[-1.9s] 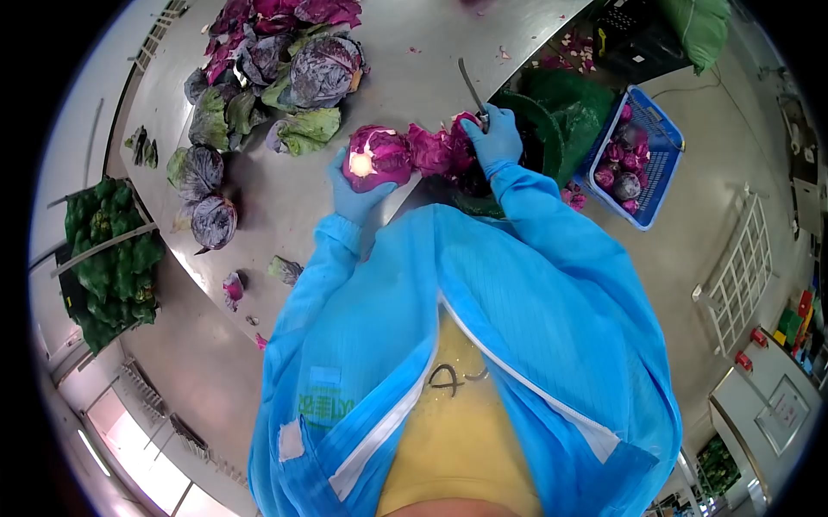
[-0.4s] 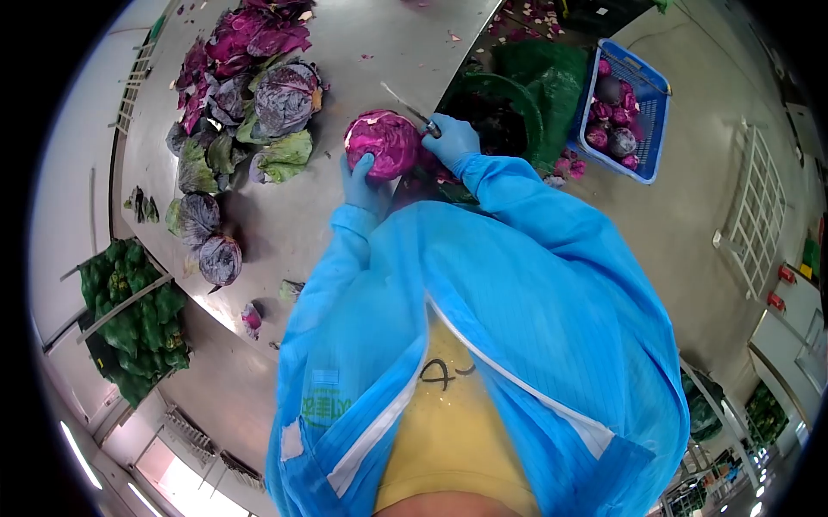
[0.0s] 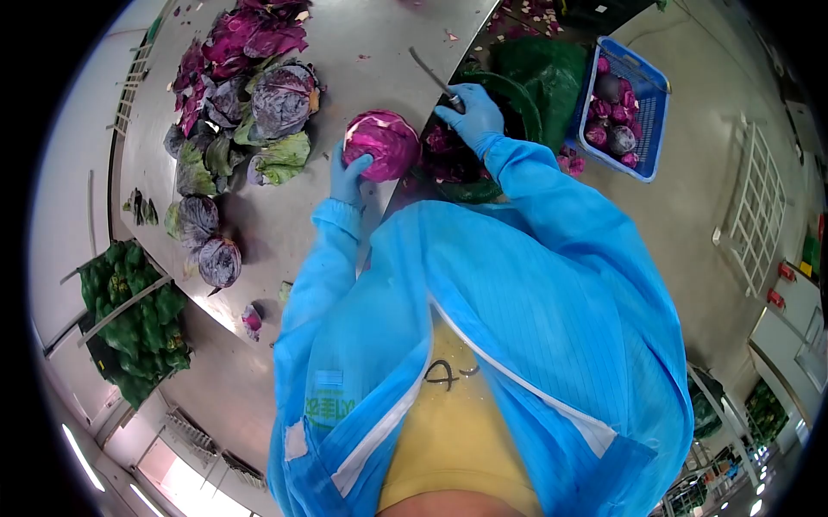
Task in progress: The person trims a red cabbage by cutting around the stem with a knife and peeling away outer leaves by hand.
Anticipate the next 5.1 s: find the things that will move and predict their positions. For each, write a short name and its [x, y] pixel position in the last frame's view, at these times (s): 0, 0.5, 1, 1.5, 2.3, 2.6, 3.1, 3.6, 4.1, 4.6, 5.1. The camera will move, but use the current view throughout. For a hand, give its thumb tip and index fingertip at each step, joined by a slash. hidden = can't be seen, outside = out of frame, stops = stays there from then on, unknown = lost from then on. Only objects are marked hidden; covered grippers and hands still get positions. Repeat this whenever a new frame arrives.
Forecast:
trimmed red cabbage head: [382, 145] [383, 147] [396, 143] [397, 150] [380, 158] [369, 168] [376, 171] [385, 165] [390, 165] [397, 158] [399, 163]
curved knife: [437, 80] [392, 129] [408, 94] [424, 116] [419, 129] [423, 139] [452, 94] [394, 155] [399, 155] [413, 124] [427, 95]
left hand: [365, 157]/[356, 133] [393, 157]/[352, 129] [408, 163]/[368, 121] [413, 170]/[370, 127] [376, 166]/[343, 137] [354, 166]/[333, 174] [390, 185]/[346, 152] [409, 190]/[353, 150] [414, 189]/[358, 149] [419, 179]/[358, 142] [420, 185]/[365, 145]
right hand: [437, 113]/[447, 92] [409, 137]/[414, 125] [443, 104]/[448, 98] [407, 127]/[415, 119] [401, 142]/[406, 141] [416, 148]/[420, 138] [460, 117]/[465, 97] [411, 170]/[411, 141] [416, 166]/[413, 137] [415, 154]/[417, 132] [434, 111]/[429, 115]

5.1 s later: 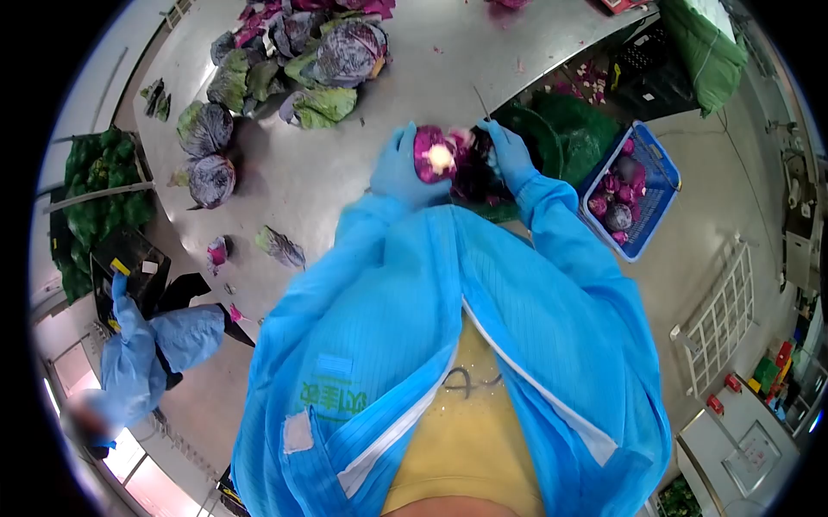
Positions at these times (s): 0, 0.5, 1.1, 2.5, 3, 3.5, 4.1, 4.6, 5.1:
trimmed red cabbage head: [436, 154] [426, 158] [427, 158] [405, 160] [403, 158] [404, 155] stops
curved knife: [484, 107] [475, 126] [443, 131] hidden [441, 150] [446, 143] [450, 138] [449, 141] [428, 123]
left hand: [446, 182]/[413, 126] [437, 189]/[407, 131] [439, 188]/[404, 130] [418, 185]/[377, 133] [417, 186]/[381, 133] [417, 183]/[385, 126] stops
right hand: [485, 123]/[475, 126] [460, 132]/[471, 130] [455, 153]/[458, 139] [506, 146]/[522, 132] [428, 161]/[429, 137] [428, 158]/[432, 138] [430, 158]/[437, 143] [430, 162]/[435, 140] [430, 160]/[441, 144]

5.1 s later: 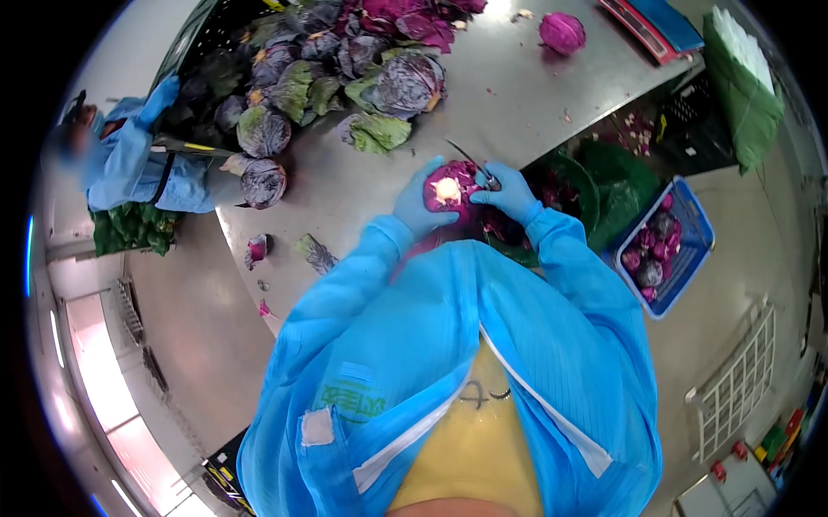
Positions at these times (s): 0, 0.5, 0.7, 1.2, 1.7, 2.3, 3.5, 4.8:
trimmed red cabbage head: [453, 191] [449, 191] [451, 190] [453, 188] [448, 186] [455, 183] [431, 200] [462, 195]
curved knife: [474, 163] [484, 162] [492, 160] [555, 178] [481, 174] [463, 204] [504, 171] [498, 196]
left hand: [456, 219]/[439, 162] [456, 218]/[437, 161] [456, 217]/[434, 162] [462, 213]/[432, 163] [456, 205]/[426, 161] [467, 208]/[433, 161] [431, 209]/[414, 184] [474, 226]/[443, 166]
right hand: [471, 199]/[484, 184] [472, 197]/[478, 185] [479, 194]/[486, 187] [529, 191]/[531, 196] [464, 212]/[481, 182] [489, 208]/[488, 193] [491, 170]/[499, 171] [478, 209]/[489, 194]

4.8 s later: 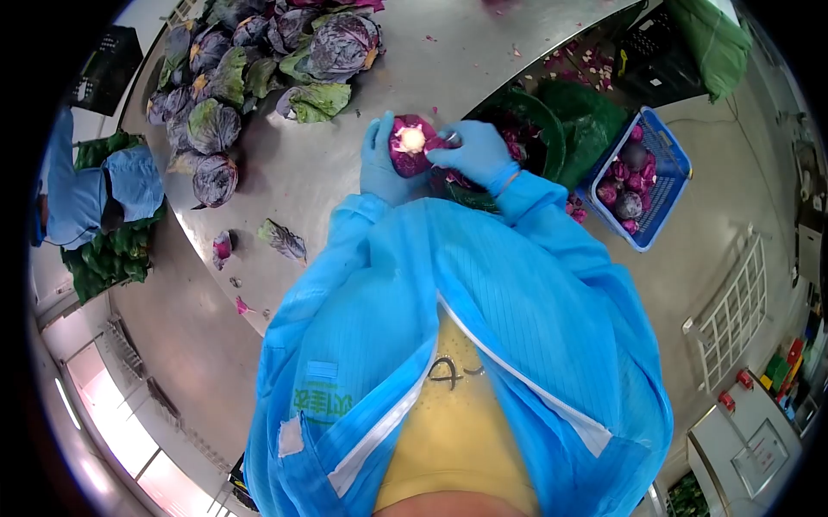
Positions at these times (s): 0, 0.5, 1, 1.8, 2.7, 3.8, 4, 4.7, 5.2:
trimmed red cabbage head: [413, 145] [373, 144] [388, 131] [407, 128] [427, 124] [411, 140] [411, 140] [417, 140] [396, 152]
curved knife: [450, 138] [512, 108] [470, 108] [406, 113] hidden [417, 107] [418, 109] [436, 100] [486, 113]
left hand: [431, 175]/[387, 118] [337, 141]/[377, 125] [408, 149]/[358, 113] [425, 157]/[370, 108] [442, 151]/[394, 99] [428, 167]/[377, 120] [431, 164]/[380, 120] [434, 167]/[387, 120] [413, 168]/[374, 131]
right hand: [430, 155]/[441, 139] [496, 143]/[502, 125] [433, 132]/[436, 113] [425, 127]/[424, 105] [453, 112]/[451, 110] [434, 126]/[435, 118] [433, 127]/[434, 117] [449, 110]/[449, 111] [474, 114]/[477, 116]

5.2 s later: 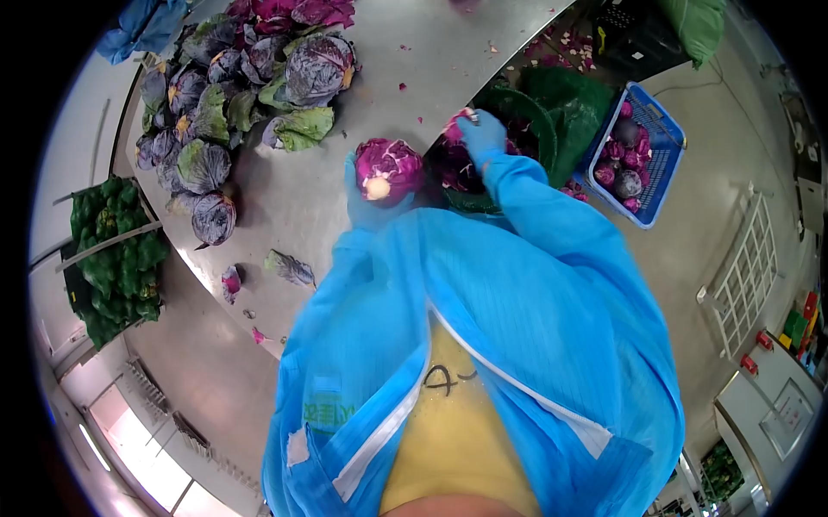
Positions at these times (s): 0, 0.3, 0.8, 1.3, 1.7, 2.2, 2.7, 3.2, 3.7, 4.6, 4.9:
trimmed red cabbage head: [387, 171] [382, 169] [380, 169] [382, 164] [385, 164] [386, 161] [395, 157] [392, 154] [391, 151] [389, 149] [383, 149]
curved knife: [471, 115] [464, 128] [405, 141] [395, 123] [446, 141] [375, 163] [406, 104] [420, 143] [391, 187] [392, 142] [467, 129]
left hand: [405, 185]/[361, 151] [406, 194]/[346, 156] [408, 188]/[357, 152] [410, 184]/[358, 149] [403, 187]/[351, 153] [416, 185]/[360, 145] [417, 181]/[358, 143] [415, 181]/[355, 142] [415, 173]/[358, 135] [408, 174]/[350, 137] [403, 167]/[347, 134]
right hand: [459, 119]/[463, 119] [448, 135]/[460, 119] [396, 171]/[400, 150] [399, 164]/[397, 150] [428, 158]/[436, 130] [403, 173]/[397, 152] [405, 151]/[414, 144] [405, 163]/[413, 142] [421, 164]/[420, 159] [417, 152]/[415, 133] [446, 136]/[456, 131]

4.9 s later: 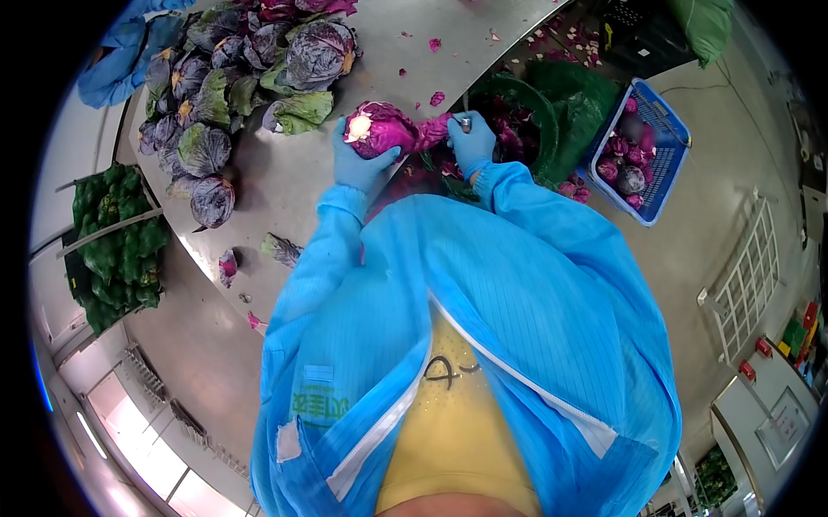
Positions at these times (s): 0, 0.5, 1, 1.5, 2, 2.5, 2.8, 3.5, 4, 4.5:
trimmed red cabbage head: [380, 132] [357, 145] [375, 148] [385, 149] [386, 150] [385, 149] [370, 155] [383, 150] stops
curved knife: [466, 115] [404, 109] [458, 89] [414, 132] [432, 125] [474, 111] [476, 85] [404, 127] [401, 145] [414, 140]
left hand: [400, 150]/[345, 118] [367, 143]/[328, 142] [366, 151]/[366, 138] [390, 161]/[361, 133] [381, 164]/[366, 129] [399, 176]/[365, 120] [345, 164]/[360, 139] [391, 180]/[365, 121] [398, 173]/[365, 123] [397, 174]/[363, 122]
right hand: [445, 121]/[455, 117] [390, 143]/[400, 137] [455, 120]/[469, 101] [421, 149]/[426, 143] [411, 153]/[414, 99] [459, 141]/[451, 103] [465, 119]/[473, 104] [413, 146]/[421, 135] [428, 171]/[433, 158] [432, 158]/[437, 147]

